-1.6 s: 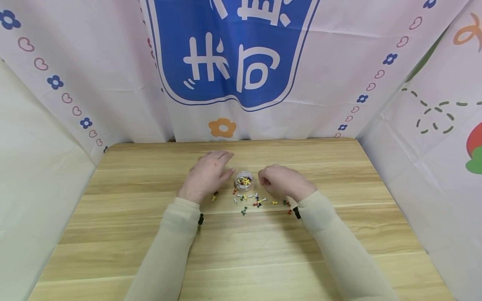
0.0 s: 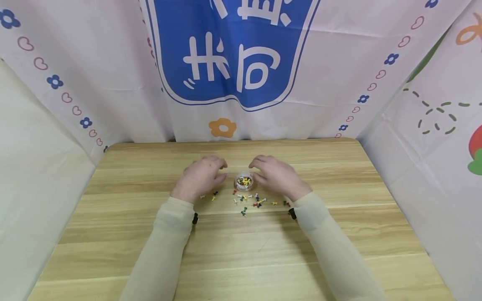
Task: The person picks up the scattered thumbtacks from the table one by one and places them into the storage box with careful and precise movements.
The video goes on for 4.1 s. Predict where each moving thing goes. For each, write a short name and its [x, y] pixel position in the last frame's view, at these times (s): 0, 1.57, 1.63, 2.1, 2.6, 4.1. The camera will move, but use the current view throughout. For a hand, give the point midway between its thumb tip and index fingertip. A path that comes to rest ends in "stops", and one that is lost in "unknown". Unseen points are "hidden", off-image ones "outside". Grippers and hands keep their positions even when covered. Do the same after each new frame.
left hand: [220, 171] [210, 191] [210, 191] [210, 191] [220, 181] [227, 182]
right hand: [244, 172] [250, 169] stops

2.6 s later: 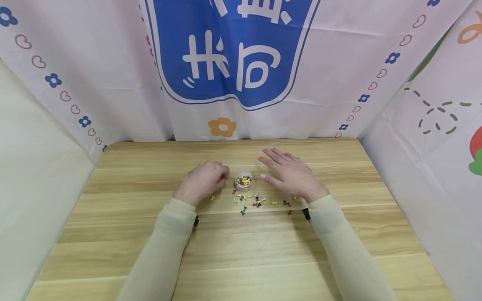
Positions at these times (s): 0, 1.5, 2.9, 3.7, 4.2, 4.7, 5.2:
yellow thumbtack: [212, 198] [212, 198] hidden hidden hidden [240, 177] hidden
left hand: [220, 180] [226, 182] [206, 195] [220, 181] [234, 178] [232, 178] [226, 186]

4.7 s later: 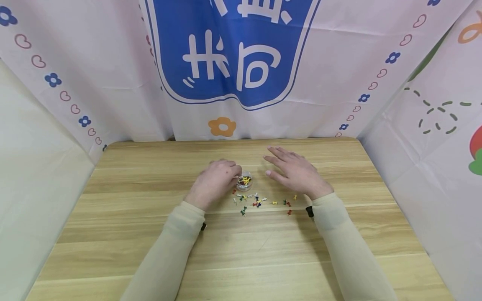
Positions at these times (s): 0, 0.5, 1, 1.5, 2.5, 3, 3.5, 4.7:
red thumbtack: [234, 191] [234, 191] [234, 191] [233, 191] [239, 180] [243, 182] stops
left hand: [232, 178] [226, 186] [229, 192] [226, 194] [231, 182] [234, 179] [230, 168] [224, 154]

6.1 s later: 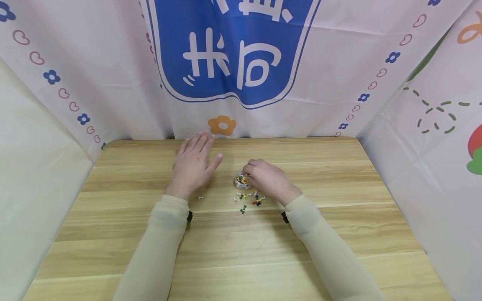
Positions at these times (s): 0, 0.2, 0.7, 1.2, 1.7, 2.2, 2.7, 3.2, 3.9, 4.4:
yellow thumbtack: [295, 196] [295, 196] [295, 196] [295, 196] [293, 195] hidden hidden hidden [245, 176] hidden
left hand: [211, 145] [214, 147] [226, 152] [235, 158] [237, 161] [235, 160] [229, 156] [219, 151] [217, 151] unknown
right hand: [238, 177] [243, 177] [261, 179] [284, 188] [290, 194] [283, 189] [266, 181] [249, 176] [240, 177] [246, 178]

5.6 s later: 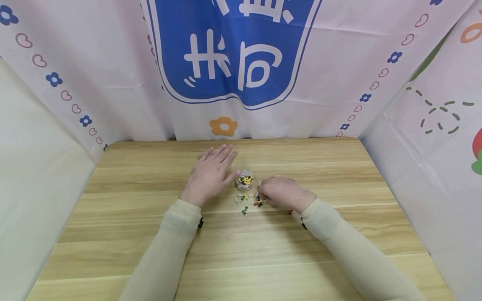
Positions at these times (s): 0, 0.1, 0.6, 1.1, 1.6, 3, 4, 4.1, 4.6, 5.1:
white thumbtack: [264, 198] [264, 198] [258, 191] [253, 183] [247, 175] hidden hidden hidden hidden hidden
white thumbtack: [236, 200] [236, 200] [236, 200] [236, 200] [236, 200] hidden [235, 191] [236, 188] [241, 176] [242, 177]
right hand: [259, 199] [259, 199] [253, 191] [244, 178] [240, 175] [251, 162] [255, 160] unknown

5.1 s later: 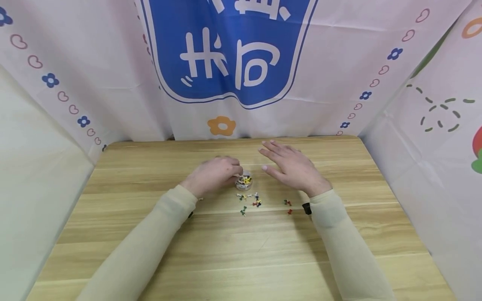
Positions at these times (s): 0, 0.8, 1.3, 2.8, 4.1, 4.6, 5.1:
white thumbtack: [200, 199] [201, 198] [201, 198] [243, 175] hidden hidden hidden
left hand: [232, 179] [196, 194] [191, 195] [237, 177] [229, 196] stops
right hand: [254, 158] [256, 167] [259, 170] [263, 169] [257, 172] unknown

